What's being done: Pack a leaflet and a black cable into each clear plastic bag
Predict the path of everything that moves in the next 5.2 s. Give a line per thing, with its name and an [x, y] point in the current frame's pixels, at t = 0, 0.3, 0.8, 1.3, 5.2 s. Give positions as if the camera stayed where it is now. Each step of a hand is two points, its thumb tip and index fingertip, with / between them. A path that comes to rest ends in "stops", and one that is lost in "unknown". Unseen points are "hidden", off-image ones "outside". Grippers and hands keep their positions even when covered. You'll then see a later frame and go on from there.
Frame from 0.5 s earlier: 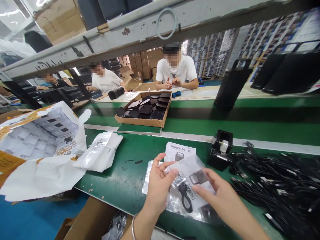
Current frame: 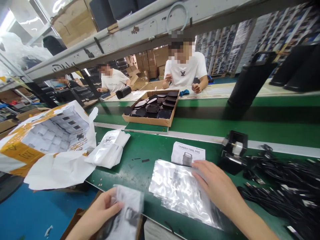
white product leaflet: [188, 156] [188, 156] [185, 155] [188, 155] [234, 216]
left hand: [129, 201]/[129, 197] [103, 211]/[104, 201] [193, 202]/[199, 187] [178, 165]/[176, 149] [204, 206]/[209, 211]
right hand: [194, 172]/[190, 167] [188, 159]/[187, 158] [187, 161]/[187, 158] [185, 162]/[186, 158] [229, 219]/outside

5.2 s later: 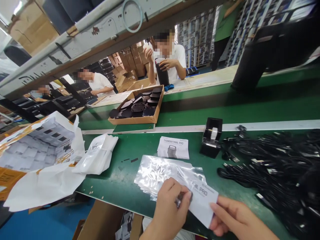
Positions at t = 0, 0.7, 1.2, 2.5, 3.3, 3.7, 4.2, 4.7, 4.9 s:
white product leaflet: [197, 197] [168, 178] [166, 182] [158, 192] [176, 179] [179, 175] [174, 169] [175, 167] [177, 168]
clear plastic bag: [167, 181] [173, 181] [173, 183] [156, 193] [176, 182] [178, 179] [174, 175] [175, 174] [177, 174]
coiled black cable: hidden [230, 173] [205, 185] [142, 199] [169, 181] [173, 181] [170, 181] [172, 182] [173, 181]
left hand: [185, 193]/[189, 197] [182, 184]/[186, 189] [182, 181]/[184, 187] [150, 174]/[159, 161] [164, 164]/[168, 167] [173, 163]/[172, 169] [169, 162]/[169, 169] [169, 160]/[171, 165] [171, 160]/[172, 165]
right hand: [204, 200]/[209, 217] [233, 158]/[239, 165] [226, 195]/[226, 197] [154, 171]/[168, 172] [191, 165]/[185, 167] [201, 157]/[194, 154] [213, 143]/[215, 144] [215, 158]/[218, 163] [198, 171]/[196, 160]

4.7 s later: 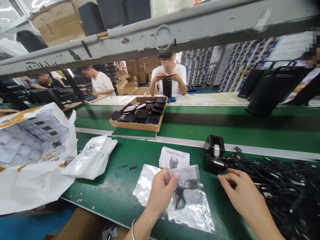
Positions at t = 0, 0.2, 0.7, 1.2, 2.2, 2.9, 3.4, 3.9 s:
white product leaflet: [183, 181] [185, 183] [183, 186] outside hidden hidden hidden hidden
clear plastic bag: [183, 189] [185, 189] [185, 195] outside hidden hidden hidden hidden
coiled black cable: [179, 197] [181, 196] [186, 207] hidden hidden hidden hidden hidden
white product leaflet: [174, 159] [174, 159] [174, 159] [173, 160] [201, 202] [209, 208] [215, 212] [213, 220]
left hand: [179, 172]/[178, 178] [181, 173]/[179, 179] [182, 176]/[179, 184] [97, 235]/outside [183, 183]/[175, 167] [181, 196]/[182, 199] [179, 196]/[184, 202] [181, 198]/[183, 199]
right hand: [221, 177]/[223, 182] [208, 189]/[203, 176] [189, 184]/[199, 184] [176, 164]/[175, 161] [217, 191]/[213, 185] unknown

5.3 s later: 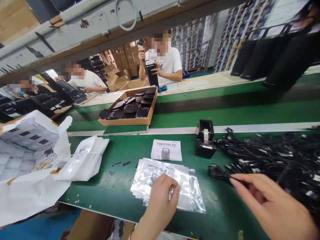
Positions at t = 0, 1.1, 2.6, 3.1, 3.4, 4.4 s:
white product leaflet: [162, 181] [158, 181] [182, 182] [177, 178] [176, 180] [174, 172]
clear plastic bag: [167, 187] [162, 188] [184, 182] [176, 179] [175, 185] [174, 178]
coiled black cable: [222, 175] [179, 183] [170, 190] [164, 183] [166, 187] [170, 186]
left hand: [176, 187]/[179, 192] [174, 190]/[177, 192] [170, 168]/[177, 172] [163, 160]/[164, 160] [162, 164]/[164, 166] [166, 161]/[166, 169]
right hand: [232, 183]/[229, 180] [180, 181]/[182, 185] [194, 174]/[194, 147] [188, 163]/[185, 161] [189, 166]/[183, 167] [200, 149]/[200, 154]

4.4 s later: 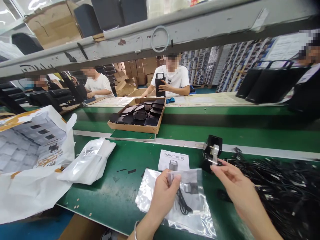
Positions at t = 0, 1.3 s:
white product leaflet: [186, 187] outside
clear plastic bag: [186, 193] outside
left hand: [180, 173]/[177, 182] outside/[97, 233]
right hand: [213, 166]/[212, 171] [172, 168]/[175, 168]

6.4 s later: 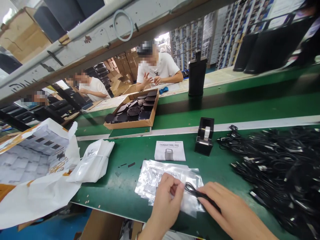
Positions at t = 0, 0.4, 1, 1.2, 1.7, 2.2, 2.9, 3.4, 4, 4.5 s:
white product leaflet: [167, 183] [162, 183] [162, 183] [160, 183] [139, 174] [158, 178] [177, 173] [178, 167] [177, 166] [180, 168]
clear plastic bag: [171, 188] [170, 188] [169, 187] [167, 187] [138, 178] [157, 177] [176, 178] [177, 173] [176, 173] [179, 177]
coiled black cable: [201, 196] [198, 185] [182, 187] [170, 188] [112, 187] [134, 179] [161, 184] [166, 179] [163, 180] [172, 184]
left hand: [180, 183]/[183, 190] [181, 186]/[183, 193] [176, 181]/[177, 187] [176, 182]/[179, 188] [128, 158]/[135, 148] [143, 154]/[152, 159] [156, 161]/[162, 148] [170, 157]/[173, 163] [168, 158]/[171, 163] [172, 162]/[174, 166]
right hand: [202, 196]/[197, 196] [201, 184]/[198, 188] [192, 189]/[187, 191] [182, 184]/[177, 191] [132, 160]/[140, 166] [166, 163]/[176, 164] [195, 161]/[188, 167] [202, 139]/[207, 145] [202, 156]/[205, 162] [181, 164]/[191, 180]

